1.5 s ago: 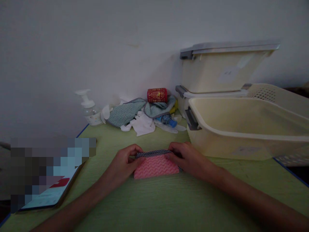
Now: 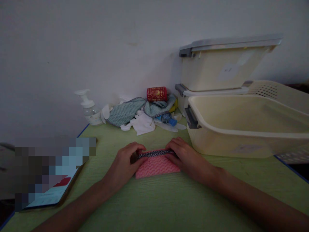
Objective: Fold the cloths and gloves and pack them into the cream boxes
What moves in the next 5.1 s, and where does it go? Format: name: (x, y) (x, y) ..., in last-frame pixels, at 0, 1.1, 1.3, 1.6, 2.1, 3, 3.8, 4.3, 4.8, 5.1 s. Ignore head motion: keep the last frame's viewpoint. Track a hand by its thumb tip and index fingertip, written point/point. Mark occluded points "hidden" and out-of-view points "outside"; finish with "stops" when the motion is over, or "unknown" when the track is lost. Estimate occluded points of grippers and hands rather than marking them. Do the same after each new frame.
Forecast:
pink cloth with checkered trim: (157, 164) (158, 163) (157, 163) (155, 164) (156, 164) (157, 171) (158, 169) (159, 171) (160, 175) (160, 175)
left hand: (145, 155)/(146, 153) (145, 153)/(140, 155) (145, 153)/(140, 155) (142, 148)/(137, 142) (138, 144)/(138, 139) (163, 181)/(161, 152) (162, 215)/(172, 170) (167, 227)/(178, 181) outside/(182, 187) outside/(182, 187)
right hand: (166, 155)/(166, 155) (168, 152)/(167, 152) (168, 153)/(169, 153) (168, 158)/(167, 155) (166, 161)/(161, 162) (163, 179)/(165, 172) (168, 149)/(173, 161) (159, 165)/(149, 162) (153, 174)/(142, 158) (153, 175)/(142, 158)

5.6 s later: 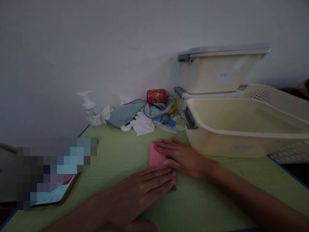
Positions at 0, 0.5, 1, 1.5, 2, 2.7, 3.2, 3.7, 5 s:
left hand: outside/(179, 182) outside/(180, 186) outside/(178, 189) outside/(180, 188) (153, 229)/(170, 189) (148, 210)/(163, 189) (149, 165)/(147, 161) (156, 174)/(147, 166) (158, 181)/(152, 157)
right hand: (161, 163)/(153, 147) (159, 165)/(147, 153) (157, 162)/(147, 151) (158, 160)/(147, 149) (160, 156)/(151, 146) (161, 154)/(155, 143) unknown

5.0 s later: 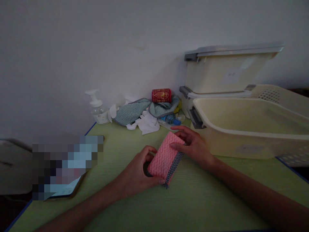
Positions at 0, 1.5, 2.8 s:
pink cloth with checkered trim: (167, 159) (170, 147) (197, 133)
left hand: (164, 179)/(158, 156) (162, 163)/(162, 165) (144, 142)/(155, 149)
right hand: (170, 144)/(171, 130) (166, 153)/(172, 164) (204, 138)/(181, 142)

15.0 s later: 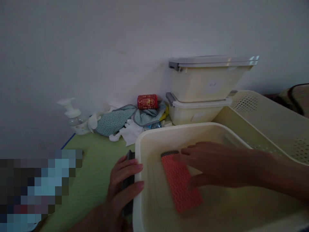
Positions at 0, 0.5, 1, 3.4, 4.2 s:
open cream box with grey latch: hidden (223, 170) (224, 141) (224, 138) (224, 138)
grey-green textured cloth: (114, 121) (114, 121) (114, 121) (97, 93) (111, 110)
right hand: (187, 185)/(173, 163) (220, 214)/(213, 213) (234, 161)/(222, 158) (142, 165)/(138, 161) (141, 165)/(138, 161)

